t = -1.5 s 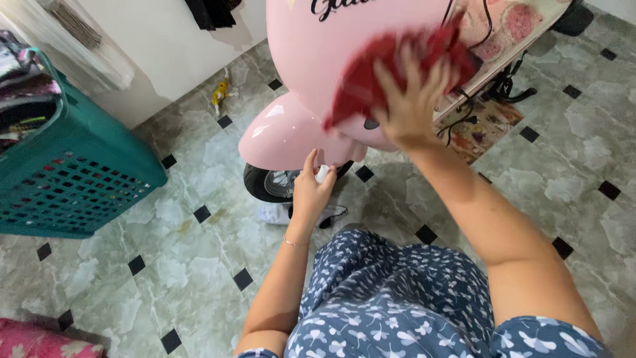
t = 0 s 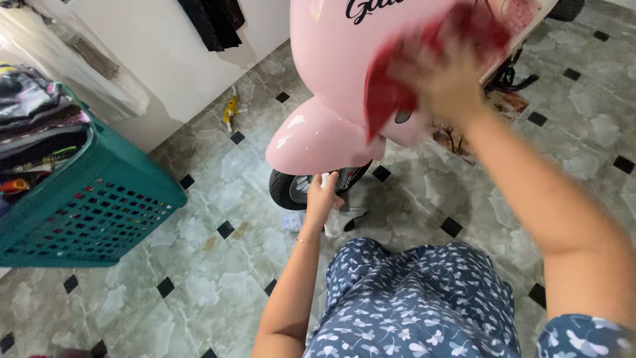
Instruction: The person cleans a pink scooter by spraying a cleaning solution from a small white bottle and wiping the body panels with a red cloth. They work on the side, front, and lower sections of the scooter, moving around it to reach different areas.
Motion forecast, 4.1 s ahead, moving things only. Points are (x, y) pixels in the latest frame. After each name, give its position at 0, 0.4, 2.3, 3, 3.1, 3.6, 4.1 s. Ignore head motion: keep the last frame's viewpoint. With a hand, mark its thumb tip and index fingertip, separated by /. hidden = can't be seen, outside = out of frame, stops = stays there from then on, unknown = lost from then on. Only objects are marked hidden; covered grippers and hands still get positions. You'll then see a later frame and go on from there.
red cloth: (432, 60) (421, 13) hidden hidden hidden (431, 97) outside
small white spray bottle: (332, 211) (324, 201) (422, 113) (447, 71) (442, 73) (359, 165) (374, 168)
left hand: (336, 174)/(333, 176) (313, 157)/(323, 166) (420, 83)/(420, 118) (461, 38)/(454, 79) (454, 42)/(450, 80) (331, 117)/(351, 132) (353, 119)/(369, 133)
right hand: (419, 75)/(394, 63) (410, 18)/outside (454, 10)/outside (440, 37)/(428, 7) (443, 26)/outside (416, 123)/(384, 112) (439, 1)/outside

